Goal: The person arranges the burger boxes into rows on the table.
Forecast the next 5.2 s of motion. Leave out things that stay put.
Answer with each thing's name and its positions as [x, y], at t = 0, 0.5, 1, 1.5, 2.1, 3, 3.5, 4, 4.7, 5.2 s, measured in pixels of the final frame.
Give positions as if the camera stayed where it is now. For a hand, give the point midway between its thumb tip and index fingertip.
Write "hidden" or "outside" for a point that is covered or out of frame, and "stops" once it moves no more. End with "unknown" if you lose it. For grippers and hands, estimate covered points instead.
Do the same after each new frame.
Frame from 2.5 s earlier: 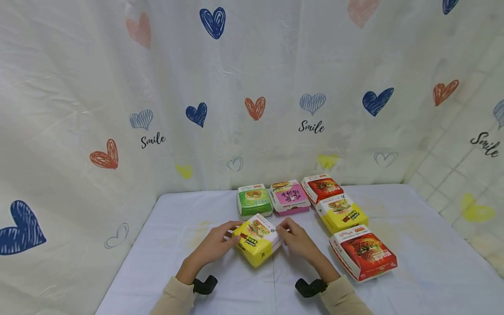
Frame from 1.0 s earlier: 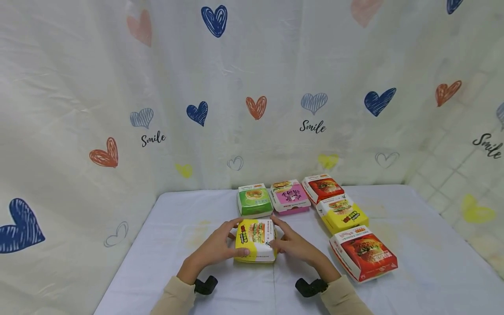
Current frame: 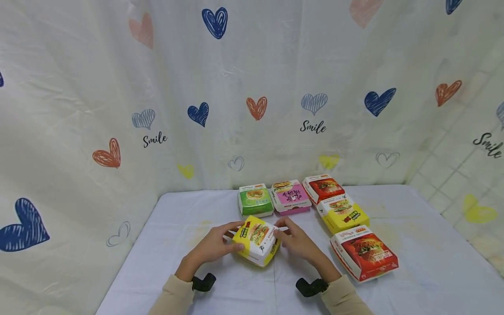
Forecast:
yellow and white burger box: [257, 240] [257, 239] [254, 238] [252, 239] [248, 240] stops
left hand: [252, 235] [248, 233] [244, 228] [243, 226] [242, 226] [238, 217] [240, 201] [247, 203] stops
right hand: [280, 230] [282, 231] [276, 232] [273, 233] [269, 234] [278, 216] [272, 203] [267, 205] [261, 203] [261, 202]

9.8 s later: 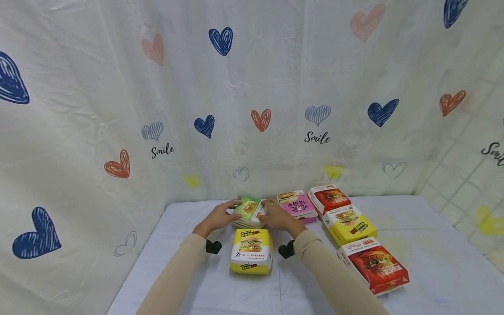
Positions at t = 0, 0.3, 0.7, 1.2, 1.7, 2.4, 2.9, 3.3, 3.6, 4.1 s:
right hand: [267, 211] [267, 212] [267, 212] [268, 213] [269, 212] [271, 213] [272, 213] [272, 214] [272, 214] [292, 226]

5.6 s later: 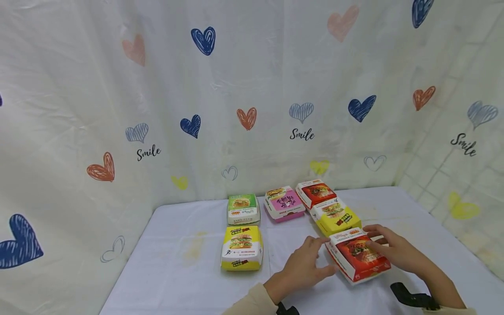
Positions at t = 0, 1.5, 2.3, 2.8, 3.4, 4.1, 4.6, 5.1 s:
red and white burger box: [358, 255] [312, 257] [300, 247] stops
left hand: [342, 255] [308, 254] [298, 246] [295, 243] [297, 243] [303, 248] stops
right hand: [371, 236] [327, 246] [313, 236] [314, 235] [318, 236] [319, 238] [315, 233] [314, 237]

